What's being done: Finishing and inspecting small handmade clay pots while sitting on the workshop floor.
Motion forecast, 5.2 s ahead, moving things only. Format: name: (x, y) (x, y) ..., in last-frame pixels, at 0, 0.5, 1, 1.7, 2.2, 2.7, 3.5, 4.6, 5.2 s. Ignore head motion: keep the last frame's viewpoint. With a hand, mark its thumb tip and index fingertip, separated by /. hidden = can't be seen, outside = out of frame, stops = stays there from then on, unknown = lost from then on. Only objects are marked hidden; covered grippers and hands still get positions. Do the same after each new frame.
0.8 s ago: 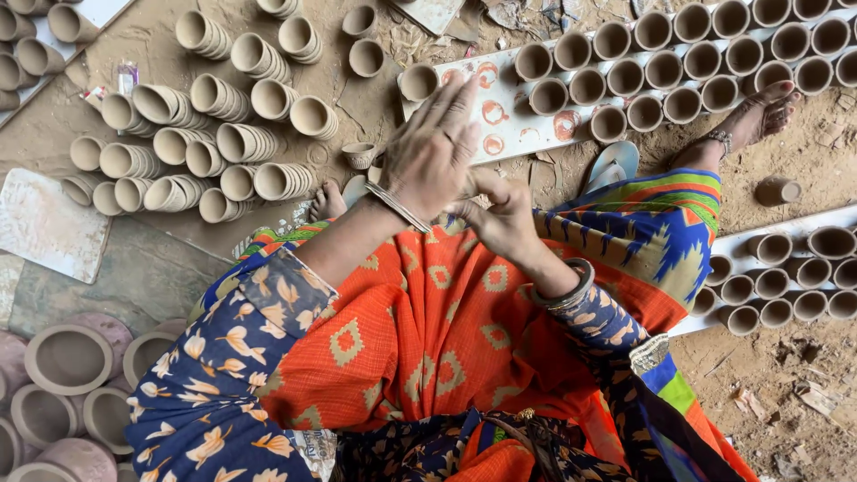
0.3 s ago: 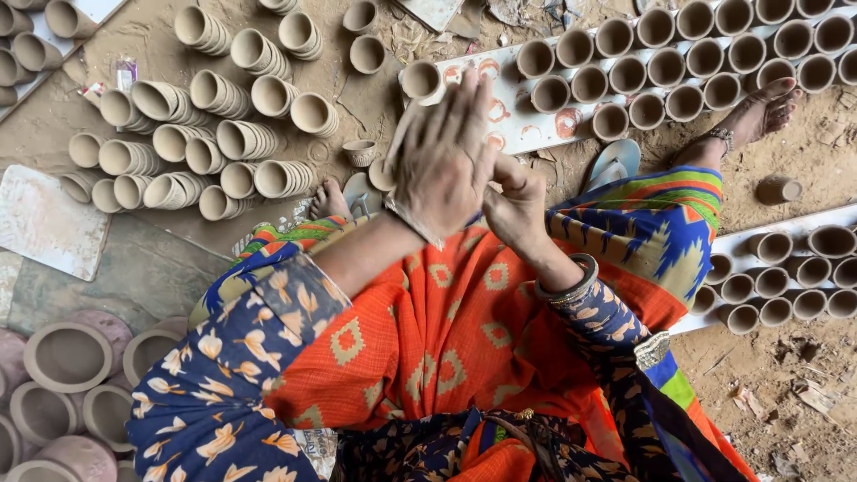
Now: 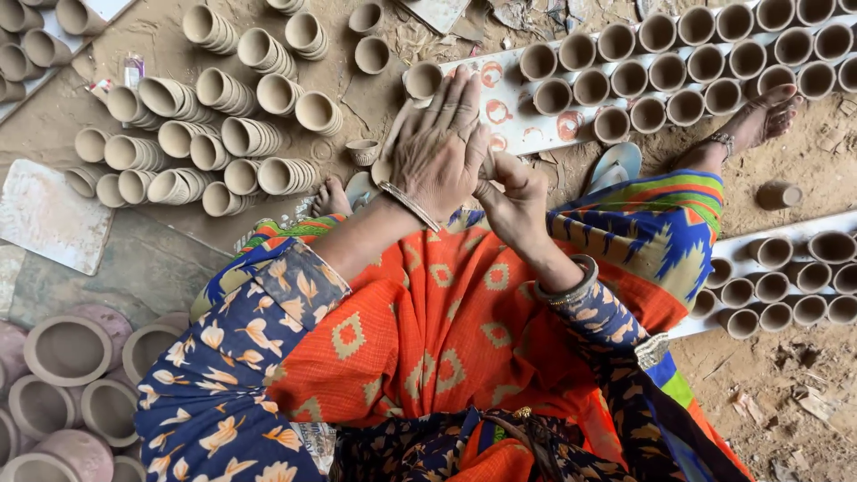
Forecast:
small ribbed clay pot: (483, 162) (472, 154) (502, 150) (467, 165) (487, 155) hidden hidden (484, 161) (470, 165)
left hand: (482, 129)/(472, 72) (444, 100)/(461, 71) (499, 175)/(502, 112) (456, 118)/(470, 112) (486, 156)/(488, 97) (514, 198)/(532, 147) (507, 201)/(526, 153) (488, 164)/(482, 99) (452, 116)/(477, 117)
right hand: (468, 180)/(476, 171) (472, 195)/(471, 176) (488, 169)/(490, 147) (477, 178)/(474, 163) (473, 188)/(474, 163) (478, 180)/(479, 181) (480, 176)/(479, 167) (479, 185)/(476, 159) (467, 204)/(466, 180)

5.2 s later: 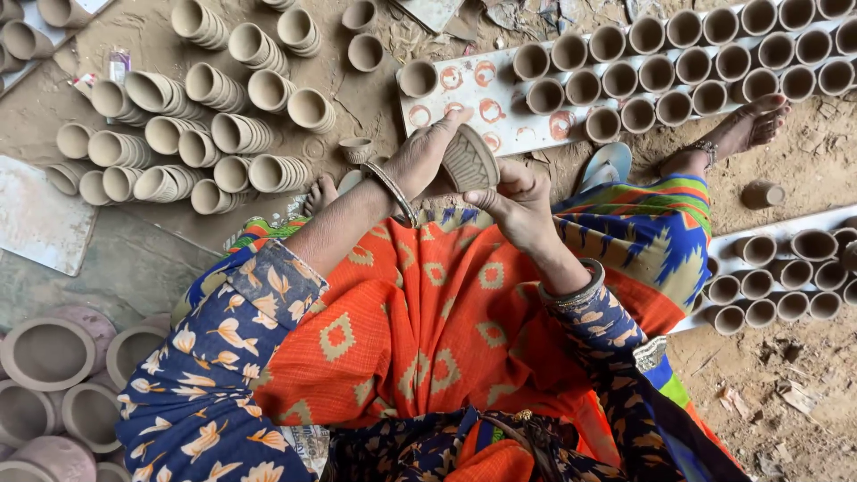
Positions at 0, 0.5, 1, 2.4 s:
small ribbed clay pot: (470, 159) (479, 170) (486, 164) (426, 223)
left hand: (454, 109)/(477, 112) (483, 136)/(483, 76) (413, 103)/(435, 62) (231, 192)/(275, 148)
right hand: (468, 198)/(467, 174) (465, 193)/(466, 179) (494, 203)/(495, 172) (421, 162)/(375, 197)

